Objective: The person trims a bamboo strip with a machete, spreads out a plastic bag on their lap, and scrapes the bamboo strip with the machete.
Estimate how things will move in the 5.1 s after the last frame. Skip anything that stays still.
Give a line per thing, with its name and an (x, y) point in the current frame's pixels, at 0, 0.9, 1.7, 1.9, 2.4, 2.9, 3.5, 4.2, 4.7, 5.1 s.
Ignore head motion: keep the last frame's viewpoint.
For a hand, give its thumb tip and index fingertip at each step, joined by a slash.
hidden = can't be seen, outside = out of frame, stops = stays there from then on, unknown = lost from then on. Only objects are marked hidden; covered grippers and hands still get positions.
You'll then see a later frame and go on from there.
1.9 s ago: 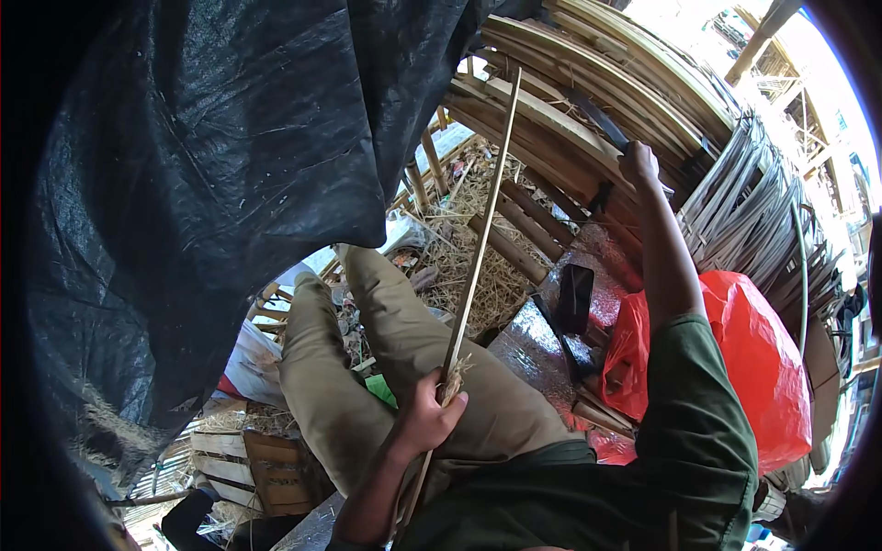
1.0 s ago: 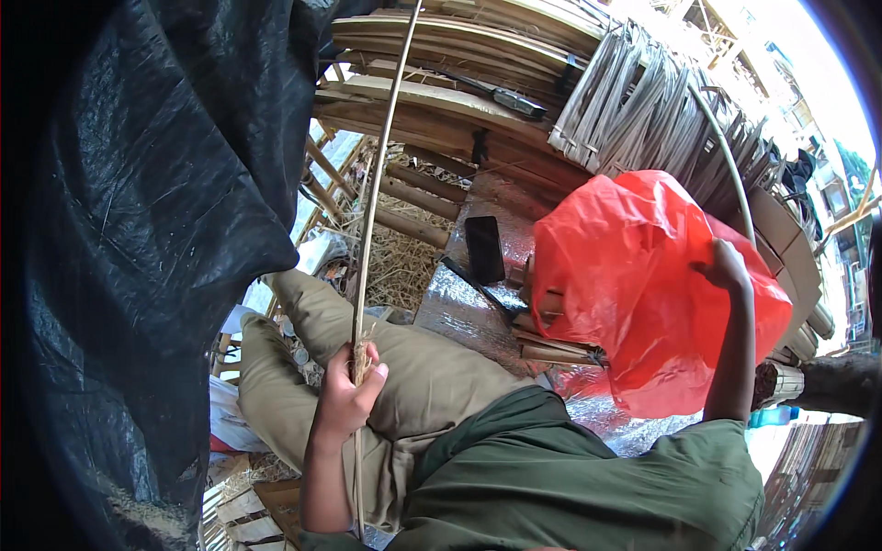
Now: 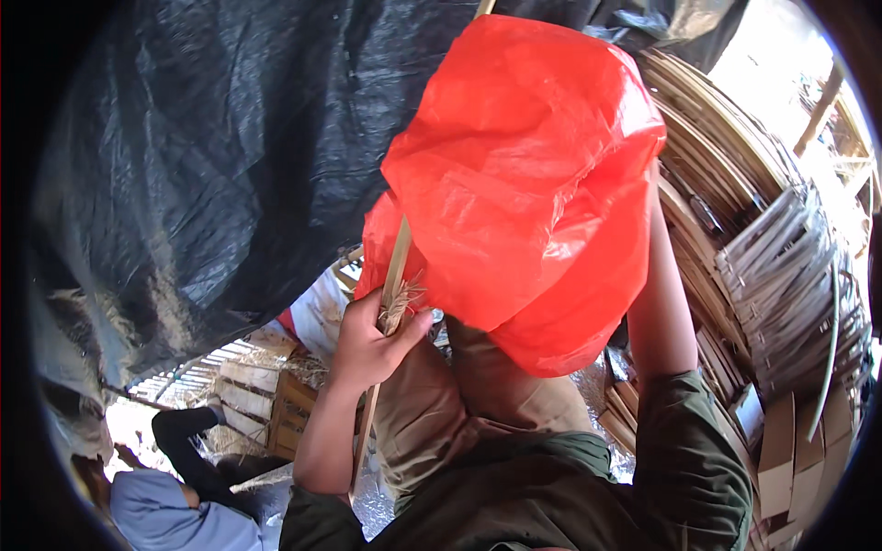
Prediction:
long bamboo strip with shavings: (391, 306) (400, 339) (500, 327) (501, 334) (502, 291) (496, 276) (559, 150) (615, 160) (608, 153) (604, 150)
red plastic bag: (524, 193) (486, 287) (478, 271) (465, 263) (465, 263) (481, 253) (493, 246) (488, 242) (480, 238) (453, 236)
left hand: (428, 318)/(419, 298) (402, 346)/(389, 305) (507, 378)/(528, 344) (487, 395)/(512, 375) (476, 385)/(482, 385) (479, 321)/(489, 279) (490, 361)/(493, 316) (496, 387)/(504, 337) (492, 380)/(506, 327) (461, 339)/(455, 290)
right hand: (605, 116)/(595, 95) (530, 315)/(526, 291) (562, 271)/(543, 280) (562, 269)/(544, 278) (571, 242)/(557, 249) (573, 234)/(560, 240) (604, 118)/(594, 120) (636, 133)/(634, 140) (623, 132)/(643, 130) (516, 339)/(527, 280)

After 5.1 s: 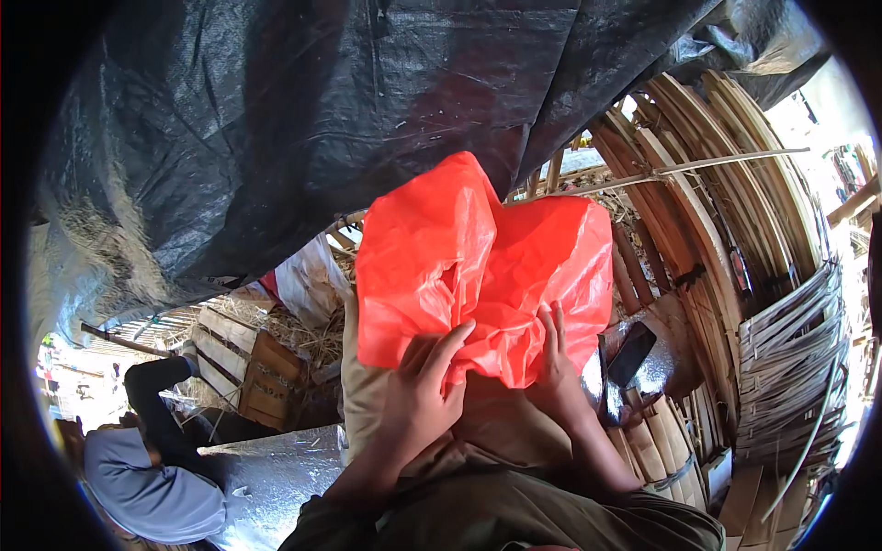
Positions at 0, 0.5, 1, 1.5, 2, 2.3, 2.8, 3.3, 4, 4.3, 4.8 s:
long bamboo strip with shavings: (659, 172) (659, 172) (659, 172) (659, 172) (659, 172) (653, 178) (655, 180) (728, 137) (743, 149) (687, 164) (711, 179)
red plastic bag: (482, 275) (474, 283) (442, 284) (452, 300) (477, 272) (466, 272) (432, 285) (456, 293) (463, 341) (488, 352) (510, 399)
left hand: (463, 380)/(467, 326) (359, 272)/(356, 243) (341, 350)/(339, 332) (346, 309)/(327, 272) (419, 299)/(397, 261) (419, 277)/(394, 252) (388, 271)/(365, 251) (343, 288)/(314, 258) (339, 462)/(189, 436) (389, 413)/(331, 360) (404, 435)/(363, 391)
right hand: (519, 371)/(548, 310) (557, 288)/(566, 226) (546, 342)/(535, 309) (527, 347)/(520, 337) (603, 233)/(601, 238) (565, 189)/(555, 202) (566, 182)/(556, 194) (620, 114)/(599, 115) (658, 105)/(635, 100) (626, 144)/(614, 139) (627, 184)/(617, 183)

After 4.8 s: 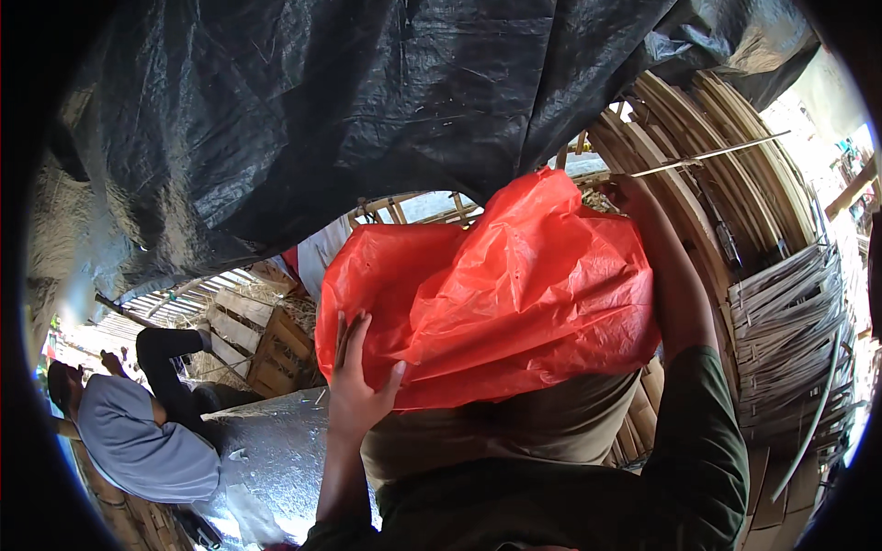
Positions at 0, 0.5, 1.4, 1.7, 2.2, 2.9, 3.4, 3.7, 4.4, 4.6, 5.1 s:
long bamboo strip with shavings: (686, 161) (688, 159) (740, 160) (740, 160) (738, 160) (712, 156) stops
red plastic bag: (489, 296) (491, 287) (514, 291) (514, 291) (514, 291) (519, 285) (552, 276) (728, 340) (688, 286) (629, 242) (501, 240)
left hand: (399, 367)/(366, 319) (386, 357)/(371, 319) (392, 341)/(386, 311) unknown
right hand: (608, 170)/(599, 170) (611, 171)/(608, 173) (711, 157)/(718, 155) (713, 158)/(719, 154) (705, 153)/(718, 154) (605, 313)/(589, 246) (610, 328)/(647, 276) (626, 408)/(744, 384) (664, 347)/(738, 310) (610, 327)/(691, 263) (590, 290)/(612, 253)

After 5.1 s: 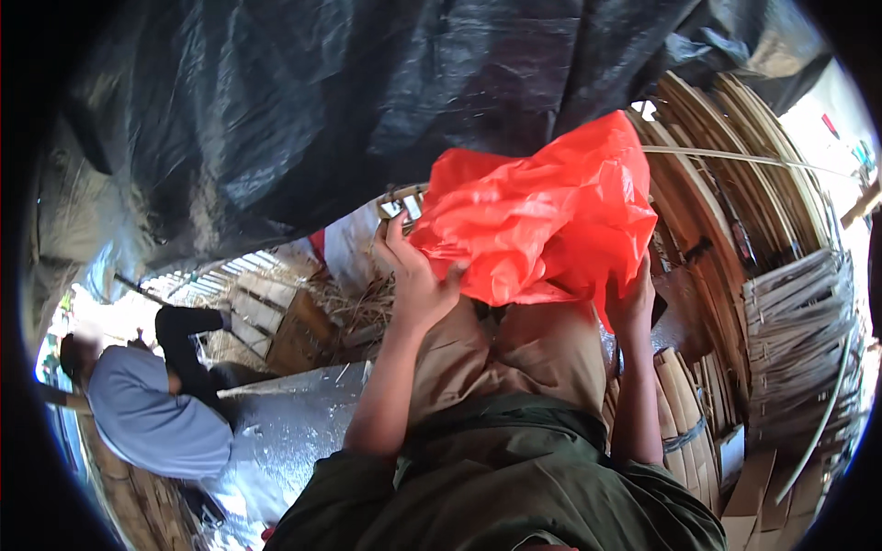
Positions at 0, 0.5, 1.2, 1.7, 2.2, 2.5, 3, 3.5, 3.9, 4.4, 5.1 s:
red plastic bag: (535, 220) (506, 217) (501, 216) (507, 200) (493, 215) (487, 216) (481, 229) (494, 232) (492, 255) (507, 247) (510, 256)
left hand: (470, 257)/(400, 214) (444, 249)/(405, 227) (419, 266)/(415, 250) (469, 185)/(458, 153) (418, 246)/(419, 243) (406, 209)/(394, 183) (383, 210)/(385, 194) (379, 238)/(374, 228) (344, 294)/(340, 287) (343, 303)/(340, 297) (337, 303)/(337, 300)
right hand: (615, 276)/(637, 241) (558, 279)/(568, 226) (572, 250)/(586, 218) (520, 234)/(556, 169) (582, 220)/(586, 193) (584, 239)/(590, 212) (564, 251)/(564, 239) (579, 261)/(582, 237) (568, 271)/(573, 250) (585, 263)/(588, 254) (606, 287)/(613, 256)

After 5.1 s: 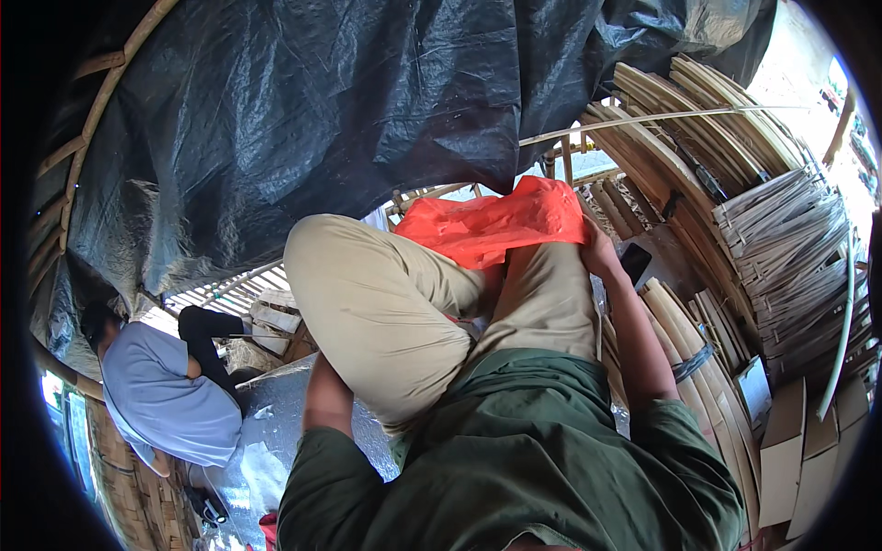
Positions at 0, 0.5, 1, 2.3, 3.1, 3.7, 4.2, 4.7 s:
long bamboo strip with shavings: (719, 112) (719, 112) (719, 112) (719, 112) (719, 112) (672, 146) (681, 125) (696, 158)
red plastic bag: (493, 223) (496, 201) (497, 187) (477, 270) (483, 294) (488, 310) (480, 293) (500, 309)
left hand: (349, 277)/(349, 276) (343, 266)/(345, 267) (331, 243)/(336, 243) (376, 409)/(382, 401) (504, 229)/(503, 210) (512, 276)/(509, 285) (526, 248)/(533, 251) (556, 267)/(558, 278)
right hand: (582, 239)/(583, 212) (610, 246)/(600, 194) (651, 234)/(636, 174) (620, 347)/(606, 328) (515, 233)/(519, 230) (616, 188)/(621, 195) (611, 152)/(609, 154) (615, 146)/(613, 149)

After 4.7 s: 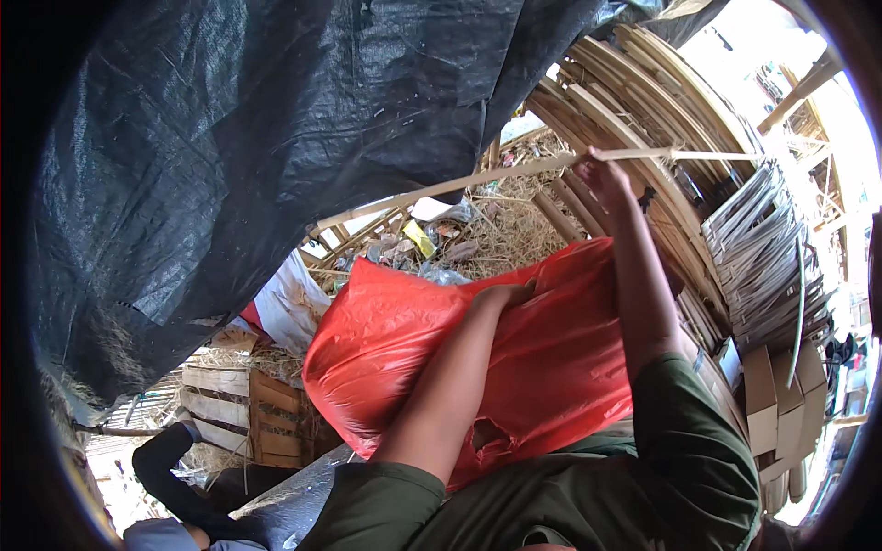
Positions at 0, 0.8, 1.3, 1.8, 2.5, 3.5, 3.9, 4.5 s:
long bamboo strip with shavings: (661, 153) (627, 134) (650, 143) (653, 166) (574, 238) (474, 353) (461, 362) (452, 371)
machete: (684, 182) (684, 182) (656, 153) (660, 150) (666, 157) (641, 91) (466, 149) (423, 250)
left hand: (534, 293)/(530, 297) (473, 199)/(479, 179) (462, 247)/(459, 245) (424, 321)/(426, 322) (423, 438)/(422, 432) (506, 243)/(514, 274) (481, 256)/(483, 289) (459, 275)/(464, 301)
right hand: (591, 148)/(588, 151) (535, 182)/(524, 174) (661, 172)/(665, 170) (657, 167)/(656, 179) (616, 153)/(612, 157) (600, 131)/(597, 130) (525, 191)/(533, 188) (470, 245)/(501, 241)

